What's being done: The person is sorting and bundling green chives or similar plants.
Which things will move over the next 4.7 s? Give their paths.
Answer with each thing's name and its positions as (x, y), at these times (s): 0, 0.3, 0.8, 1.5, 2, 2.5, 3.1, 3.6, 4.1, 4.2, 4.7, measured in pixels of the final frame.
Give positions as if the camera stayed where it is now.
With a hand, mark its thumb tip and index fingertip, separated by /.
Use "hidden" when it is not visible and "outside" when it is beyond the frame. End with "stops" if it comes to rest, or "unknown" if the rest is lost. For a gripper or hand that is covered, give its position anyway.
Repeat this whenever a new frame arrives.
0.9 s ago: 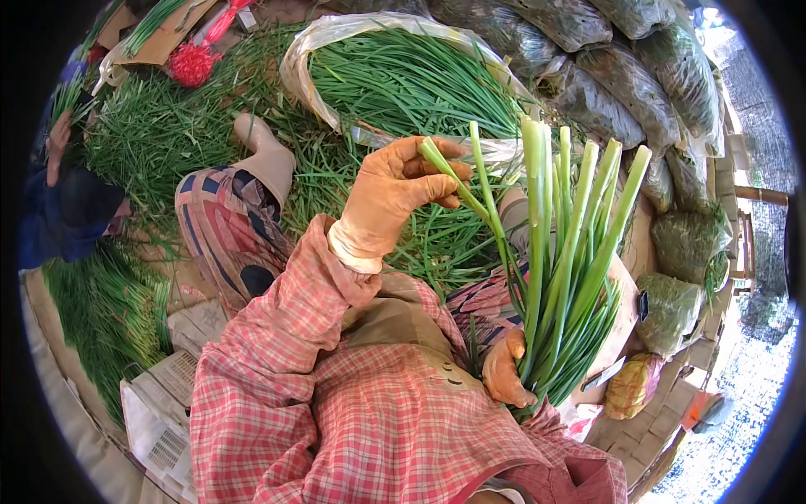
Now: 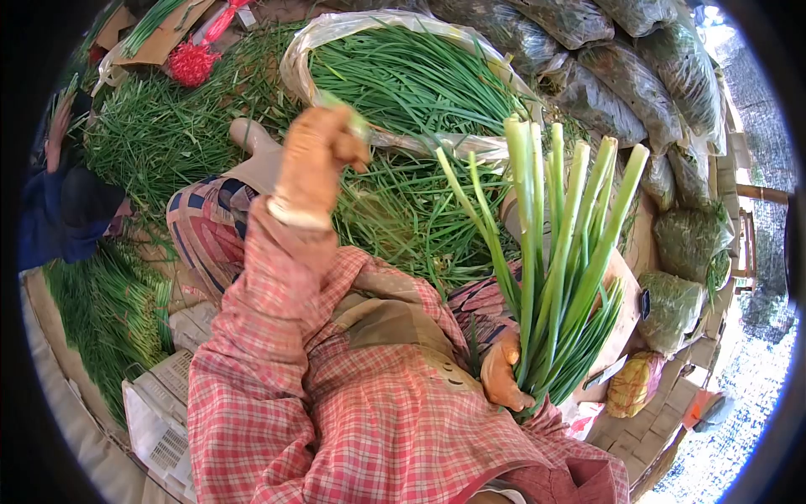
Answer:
bunch of cleaned green chives: (558, 277) (544, 274) (436, 240) (450, 280) (420, 249) (399, 240) (193, 86) (230, 151) (671, 212) (776, 258) (604, 349)
left hand: (339, 111)/(349, 126) (370, 186)/(385, 153) (416, 161)/(446, 139) (422, 180)/(433, 170) (367, 126)/(374, 117) (314, 113)/(326, 111) (40, 210)/(50, 199) unknown
right hand: (527, 354)/(514, 400) (538, 361)/(488, 366) (438, 318)/(428, 294) (430, 149)/(404, 120) (446, 207)/(447, 186) (554, 137)/(548, 132) (498, 224)/(503, 217) (538, 292)/(529, 279) unknown

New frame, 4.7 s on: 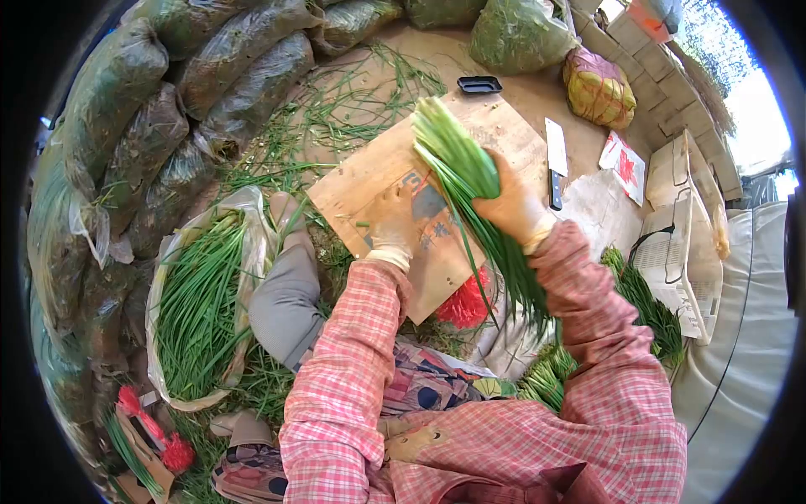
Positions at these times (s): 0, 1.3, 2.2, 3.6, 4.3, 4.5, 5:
bunch of cleaned green chives: (485, 208) (404, 179) stops
bunch of untrimmed green chives: hidden hidden (203, 281) (179, 281) (192, 332) (195, 335) (207, 338)
left hand: (419, 218)/(407, 189) (408, 238)/(408, 236) (266, 330)/(263, 323) (193, 265)/(199, 257) (208, 350)/(217, 330) (207, 356)/(216, 340) (227, 365)/(238, 348)
right hand: (479, 196)/(487, 151) (490, 160)/(491, 160) (242, 258)/(231, 231) (203, 264)/(201, 246) (202, 301)/(218, 296) (207, 325)/(213, 321) (249, 357)/(256, 334)

